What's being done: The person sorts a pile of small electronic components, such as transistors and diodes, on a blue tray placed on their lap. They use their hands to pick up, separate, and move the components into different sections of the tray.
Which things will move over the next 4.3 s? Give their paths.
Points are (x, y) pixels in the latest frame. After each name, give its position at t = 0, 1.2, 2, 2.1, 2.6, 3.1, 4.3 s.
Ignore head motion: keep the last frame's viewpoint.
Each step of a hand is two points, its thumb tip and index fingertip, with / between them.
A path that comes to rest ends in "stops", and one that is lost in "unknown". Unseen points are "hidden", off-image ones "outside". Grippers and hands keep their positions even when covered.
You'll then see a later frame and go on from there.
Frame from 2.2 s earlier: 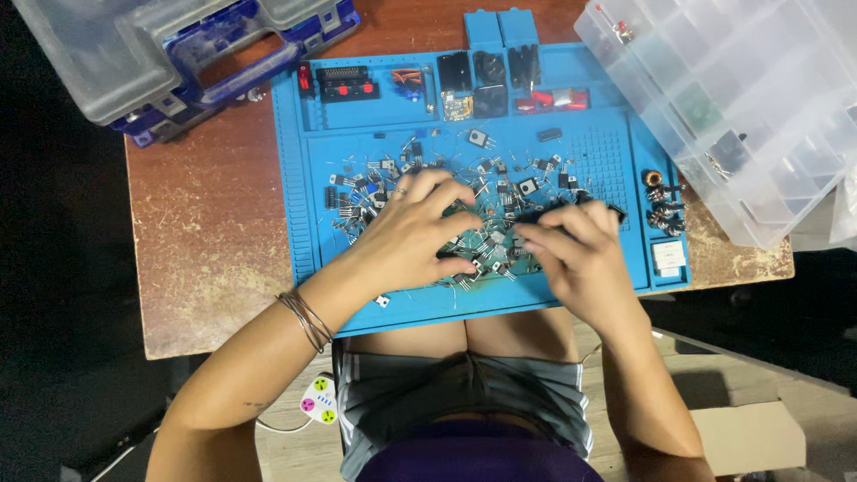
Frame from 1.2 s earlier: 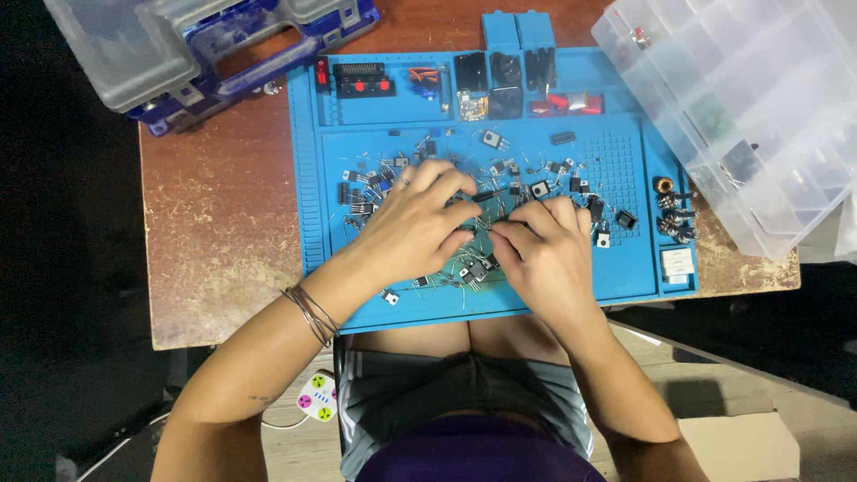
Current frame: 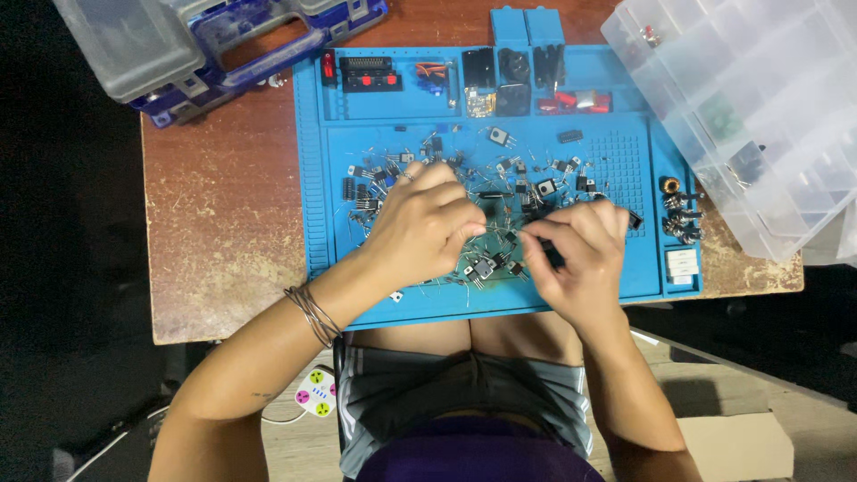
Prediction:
black and silver screwdriver bit: (493, 194) (493, 194) (493, 194) (493, 194) (492, 194) (551, 99) (542, 55)
small wire-lead resistor: (518, 230) (759, 178) hidden hidden hidden hidden hidden
left hand: (489, 223)/(475, 227) (478, 189)/(472, 190) (414, 137)/(414, 139) (412, 133)/(414, 134) (398, 124)/(400, 124) (401, 127)/(401, 129) (374, 111)/(374, 109)
right hand: (521, 232)/(525, 235) (769, 185)/(762, 180) (621, 193)/(620, 187) (560, 197)/(558, 191) (496, 193)/(496, 190) (559, 106)/(556, 101) (553, 58)/(543, 32)

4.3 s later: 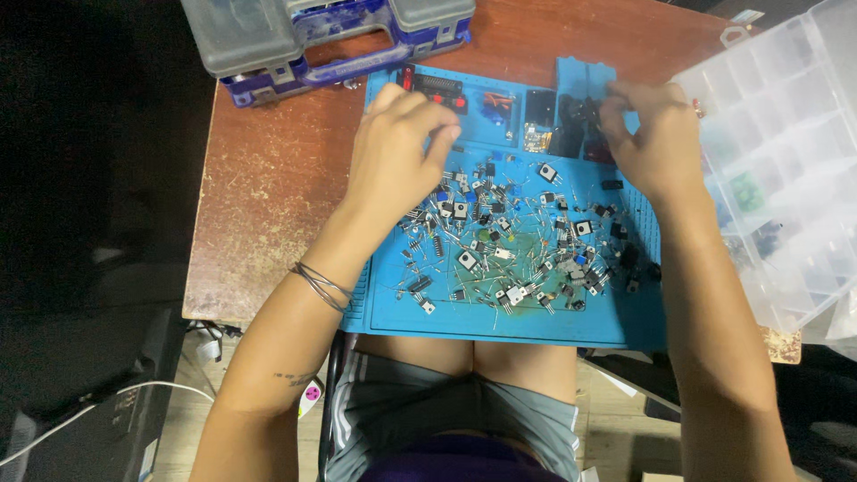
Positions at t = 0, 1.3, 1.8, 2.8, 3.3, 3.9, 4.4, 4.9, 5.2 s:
left hand: (452, 131)/(452, 129) (445, 127)/(444, 129) (448, 131)/(445, 134) (481, 177)/(485, 168) (528, 278)/(547, 227) (536, 247)/(547, 227) (555, 251)/(568, 221) (550, 243)/(550, 229) (548, 252)/(545, 231)
right hand: (612, 112)/(607, 87) (602, 112)/(616, 129) (594, 112)/(593, 111) (539, 224)/(541, 210) (556, 222)/(555, 217) (579, 223)/(576, 211) (595, 227)/(590, 218) (606, 217)/(600, 205) (613, 210)/(610, 200)

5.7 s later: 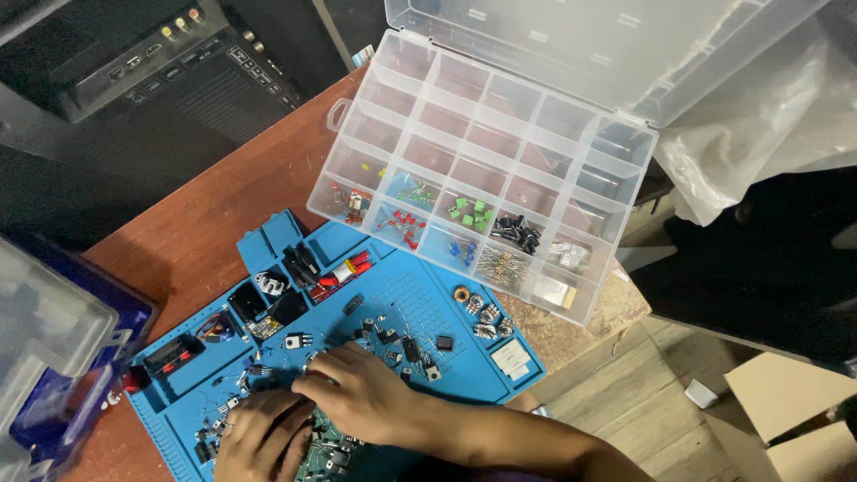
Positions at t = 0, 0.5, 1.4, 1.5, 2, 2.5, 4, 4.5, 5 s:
small black diode: hidden (287, 386) (566, 288) hidden hidden hidden hidden hidden hidden
left hand: (311, 428)/(310, 407) (306, 436)/(309, 411) (278, 458)/(286, 448) (276, 458)/(284, 454) (270, 459)/(277, 453) (273, 455)/(282, 449) (266, 453)/(272, 447) stops
right hand: (318, 380)/(300, 387) (321, 382)/(289, 385) (576, 297)/(568, 292) (571, 307)/(560, 301) (376, 456)/(372, 444) (366, 470)/(368, 458) (364, 465)/(367, 465) (366, 443)/(367, 440) (359, 453)/(364, 448)

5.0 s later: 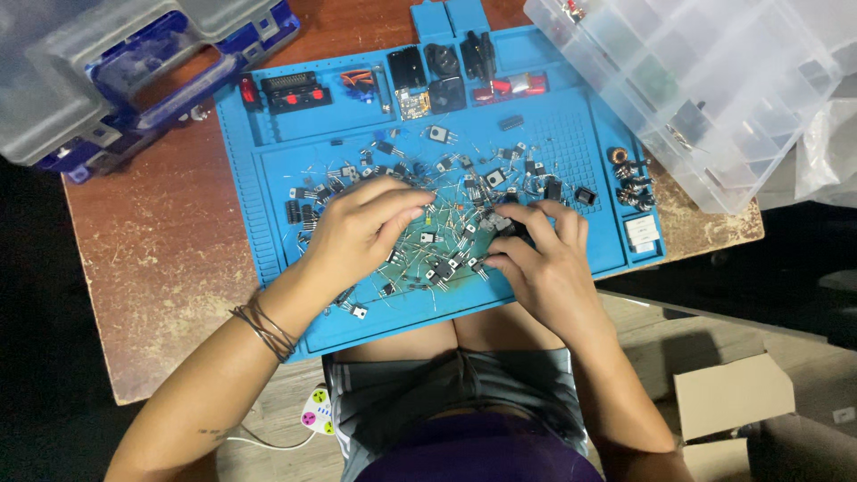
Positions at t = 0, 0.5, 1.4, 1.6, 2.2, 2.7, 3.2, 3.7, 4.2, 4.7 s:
small black diode: (483, 260) (728, 177) hidden hidden hidden hidden hidden hidden hidden hidden
small black diode: hidden hidden hidden hidden hidden hidden hidden (451, 264) (732, 182) hidden
left hand: (416, 206)/(432, 198) (415, 210)/(405, 183) (406, 206)/(428, 189) (425, 236)/(434, 233) (437, 256)/(434, 252) (442, 245)/(441, 240) (436, 234)/(445, 232) (445, 258)/(447, 260) (437, 258)/(443, 241) (415, 226)/(421, 222)
right hand: (488, 254)/(496, 251) (741, 173)/(754, 184) (461, 254)/(467, 249) (463, 255)/(470, 251) (485, 243)/(487, 231) (685, 188)/(695, 188) (606, 211)/(610, 200) (457, 264)/(454, 262) (743, 190)/(745, 186) (579, 224)/(580, 215)

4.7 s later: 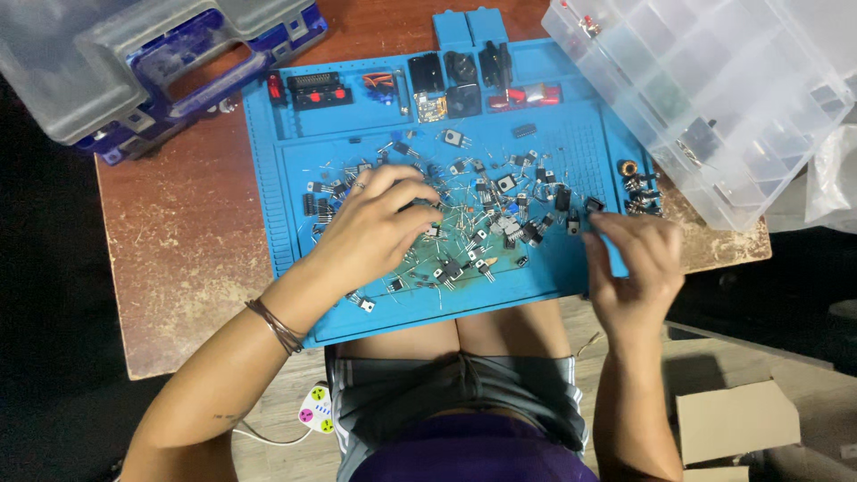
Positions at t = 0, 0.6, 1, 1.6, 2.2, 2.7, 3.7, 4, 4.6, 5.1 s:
small black capacitor: (521, 260) (517, 259) (548, 256) (735, 122) hidden hidden hidden hidden hidden hidden
small black diode: hidden hidden hidden hidden hidden (399, 248) (739, 186) hidden hidden hidden
left hand: (427, 224)/(434, 221) (383, 168)/(390, 168) (389, 175)/(398, 176) (392, 175)/(396, 171) (370, 221)/(377, 208) (367, 195)/(369, 195) (393, 224)/(395, 204) (397, 248)/(406, 230) (399, 237)/(403, 230) (403, 227)/(398, 226)
right hand: (588, 231)/(589, 221) (517, 264)/(525, 258) (545, 265)/(549, 261) (745, 122)/(747, 120) (469, 233)/(464, 226) (403, 248)/(407, 245) (744, 186)/(744, 184) (549, 239)/(543, 235) (410, 284)/(417, 282) (613, 219)/(616, 213)

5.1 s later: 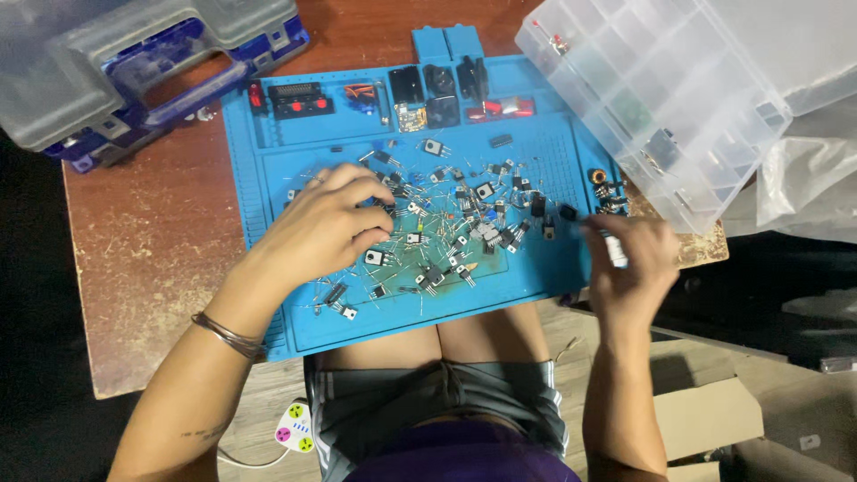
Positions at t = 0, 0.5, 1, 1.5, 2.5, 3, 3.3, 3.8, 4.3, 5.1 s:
small black diode: hidden hidden (395, 299) (411, 289) (709, 202) hidden hidden hidden hidden hidden
left hand: (384, 236)/(380, 235) (390, 236)/(383, 230) (373, 225)/(371, 223) (330, 192)/(328, 195) (307, 246)/(301, 239) (310, 241)/(307, 230) (327, 235)/(310, 232) (351, 247)/(340, 246) (316, 255)/(309, 249) (381, 234)/(397, 230)
right hand: (585, 225)/(587, 219) (646, 211)/(646, 206) (393, 303)/(400, 289) (414, 292)/(410, 283) (717, 212)/(712, 202) (675, 209)/(677, 197) (580, 210)/(579, 197) (359, 270)/(355, 252) (349, 252)/(353, 248) (416, 228)/(422, 221)

